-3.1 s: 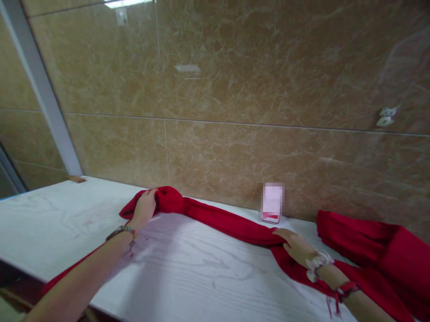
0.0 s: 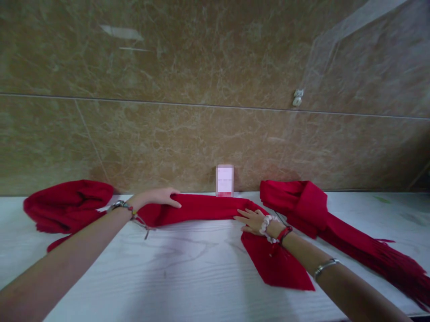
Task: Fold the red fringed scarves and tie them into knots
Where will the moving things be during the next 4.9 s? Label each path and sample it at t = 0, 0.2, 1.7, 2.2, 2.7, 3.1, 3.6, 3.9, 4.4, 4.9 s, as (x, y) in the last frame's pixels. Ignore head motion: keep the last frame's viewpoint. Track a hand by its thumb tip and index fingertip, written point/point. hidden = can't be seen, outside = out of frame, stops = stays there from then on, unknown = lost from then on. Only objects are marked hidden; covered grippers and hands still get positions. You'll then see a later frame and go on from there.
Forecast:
red fringed scarf: (202, 207) (205, 215) (210, 211) (215, 210) (218, 211) (228, 211) (235, 248) (236, 251) (239, 241) (240, 247)
left hand: (175, 209)/(176, 204) (158, 223)/(163, 218) (211, 244)/(218, 224) (181, 224)/(189, 208) unknown
right hand: (242, 229)/(233, 218) (250, 228)/(239, 220) unknown

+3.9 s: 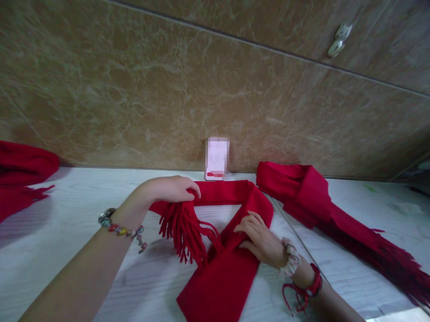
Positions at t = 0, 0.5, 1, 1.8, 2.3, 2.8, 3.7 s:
red fringed scarf: (225, 246) (231, 238) (231, 243) (238, 236) (228, 236) (219, 227) (219, 223)
left hand: (188, 197)/(198, 201) (198, 182)/(205, 186) (234, 211)/(233, 213) (209, 229)/(218, 202) (198, 195)/(194, 199) (201, 202)/(202, 202) (200, 200)/(203, 188)
right hand: (240, 240)/(233, 238) (256, 233)/(251, 242) (234, 202)/(230, 204) (321, 269)/(318, 265) (261, 238)/(255, 229) (236, 181)/(235, 183) (229, 177)/(226, 168)

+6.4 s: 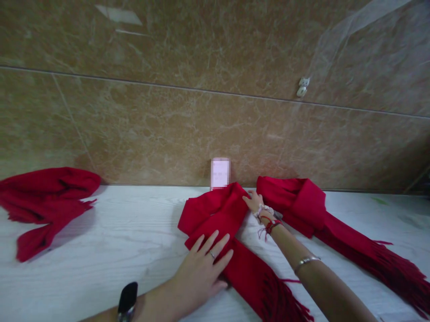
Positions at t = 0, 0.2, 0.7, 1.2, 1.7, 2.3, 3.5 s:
red fringed scarf: (225, 228) (220, 235) (220, 234) (222, 233) (335, 190) (303, 202) (309, 202)
left hand: (219, 270)/(228, 248) (197, 221)/(200, 208) (193, 217)/(192, 217) (193, 215)/(191, 212) (285, 180)/(283, 176) (269, 183)/(264, 177) (306, 223)/(310, 204)

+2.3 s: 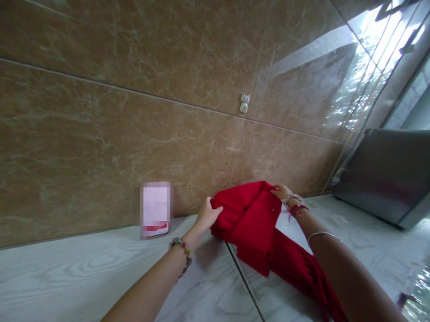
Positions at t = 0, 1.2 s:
left hand: (220, 209)/(215, 201) (259, 261)/(260, 232)
right hand: (266, 189)/(267, 189) (304, 269)/(296, 255)

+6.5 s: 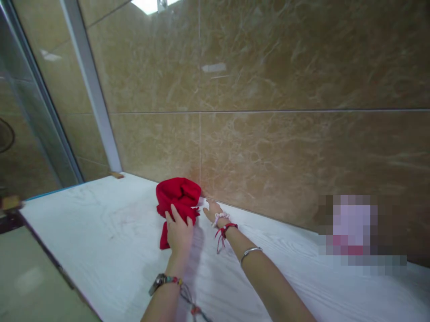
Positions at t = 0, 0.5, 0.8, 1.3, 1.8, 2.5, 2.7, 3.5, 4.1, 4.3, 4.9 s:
red fringed scarf: (177, 200) (187, 200) (273, 233) (338, 303) (361, 288) (358, 311) (400, 319) (342, 311) (342, 313) (342, 315) (354, 319)
left hand: (187, 216)/(171, 206) (182, 222)/(180, 206) (193, 218)/(198, 206) (218, 236)/(217, 235) (223, 210)/(216, 208) (191, 243)/(203, 237) (196, 224)/(196, 224) (208, 259)/(218, 254) (178, 255)/(206, 247) (183, 270)/(205, 264) (282, 306)/(289, 284)
right hand: (204, 209)/(205, 202) (213, 198)/(209, 198) (364, 257)/(340, 241) outside/(429, 314) outside outside outside outside/(343, 317) outside outside outside

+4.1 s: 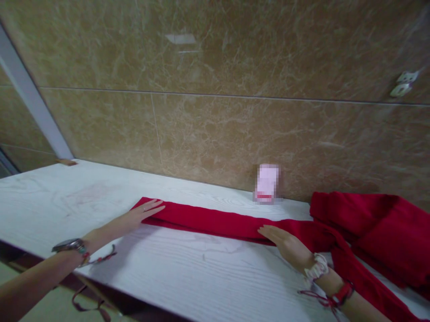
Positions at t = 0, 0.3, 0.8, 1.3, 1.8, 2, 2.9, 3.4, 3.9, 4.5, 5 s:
red fringed scarf: (242, 225) (242, 227) (249, 228) (243, 223) (224, 219) (215, 216) (207, 213) stops
left hand: (139, 217)/(164, 209) (144, 226)/(163, 220) (213, 232)/(221, 221) (244, 237)/(254, 228) (212, 225)/(222, 219) (196, 213)/(200, 210) (233, 233)/(240, 224) (230, 231)/(237, 223) stops
right hand: (278, 240)/(256, 233) (276, 241)/(257, 235) (347, 252)/(335, 230) (339, 230)/(330, 232) (327, 261)/(326, 261) (322, 271)/(309, 255) (321, 256)/(312, 239) (313, 263)/(299, 241) unknown

